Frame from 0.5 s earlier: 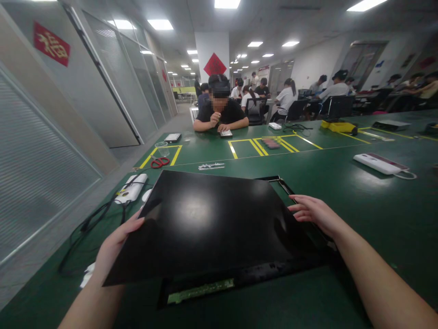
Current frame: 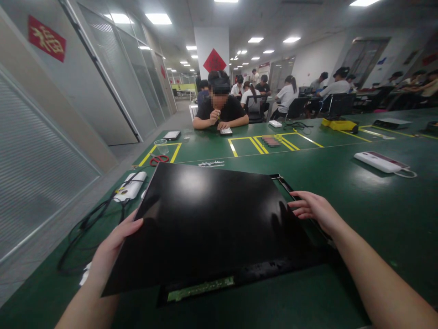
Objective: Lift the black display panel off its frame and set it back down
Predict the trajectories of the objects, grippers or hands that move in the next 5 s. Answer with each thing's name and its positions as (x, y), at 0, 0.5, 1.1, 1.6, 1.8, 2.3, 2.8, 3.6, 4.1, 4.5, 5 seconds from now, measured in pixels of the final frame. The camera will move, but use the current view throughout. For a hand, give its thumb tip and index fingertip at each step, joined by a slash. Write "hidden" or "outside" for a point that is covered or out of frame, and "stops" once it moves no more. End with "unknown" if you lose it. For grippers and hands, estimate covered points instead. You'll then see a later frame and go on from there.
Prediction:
black display panel: (209, 218) (231, 217) (237, 218) (239, 218) (239, 219) (239, 220) (239, 220) stops
right hand: (297, 194)/(290, 194) (299, 196)/(297, 197) (300, 200)/(299, 198) (300, 199)/(297, 201) stops

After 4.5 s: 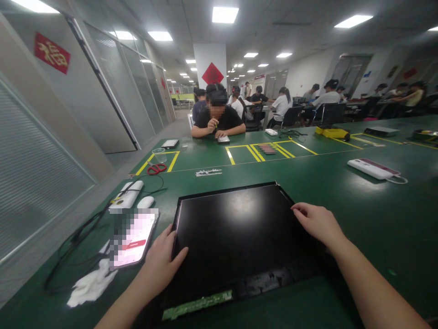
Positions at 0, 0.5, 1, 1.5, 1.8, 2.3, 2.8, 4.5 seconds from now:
left hand: (184, 247)/(180, 234) (184, 247)/(182, 232) (173, 239)/(168, 227) (172, 238)/(177, 231) (175, 234)/(175, 224) (176, 233)/(174, 219) (176, 233)/(172, 216) (173, 237)/(183, 219)

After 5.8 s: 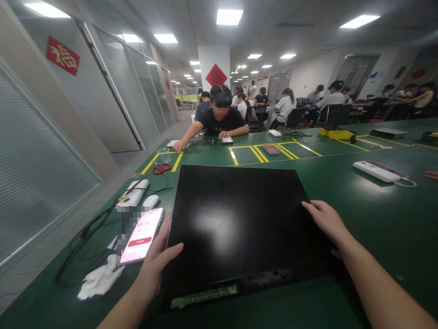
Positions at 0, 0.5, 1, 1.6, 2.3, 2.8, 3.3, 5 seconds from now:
black display panel: (243, 219) (247, 215) (287, 199) (326, 183) (321, 185) (320, 183) (322, 182) (234, 235)
left hand: (182, 239)/(180, 213) (165, 229)/(168, 210) (166, 221)/(184, 217) (178, 229)/(190, 225) (188, 236)/(197, 230) stops
right hand: (301, 201)/(301, 205) (322, 211)/(323, 215) unknown

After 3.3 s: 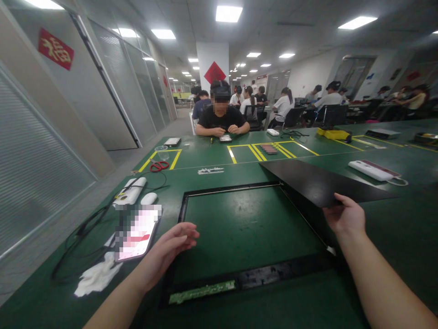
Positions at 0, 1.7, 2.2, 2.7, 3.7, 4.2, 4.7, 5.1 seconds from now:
black display panel: (318, 180) (232, 232) (209, 231) (218, 234) (234, 232) (238, 231) (240, 227) (240, 227)
right hand: (331, 197)/(338, 192) (300, 210)/(295, 206) (293, 210)/(287, 205) (295, 207)/(292, 205) (302, 207)/(301, 206) (304, 207)/(304, 209) (301, 209)/(301, 211) (299, 210)/(297, 212)

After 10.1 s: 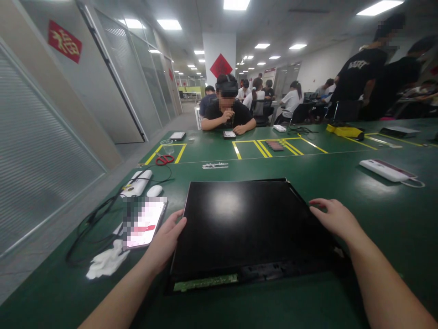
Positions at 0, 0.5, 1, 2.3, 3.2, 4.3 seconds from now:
left hand: (191, 216)/(190, 208) (187, 218)/(188, 211) (191, 227)/(190, 214) (187, 274)/(202, 271) (183, 230)/(182, 224) (188, 219)/(179, 206)
right hand: (310, 205)/(309, 203) (303, 211)/(305, 205) stops

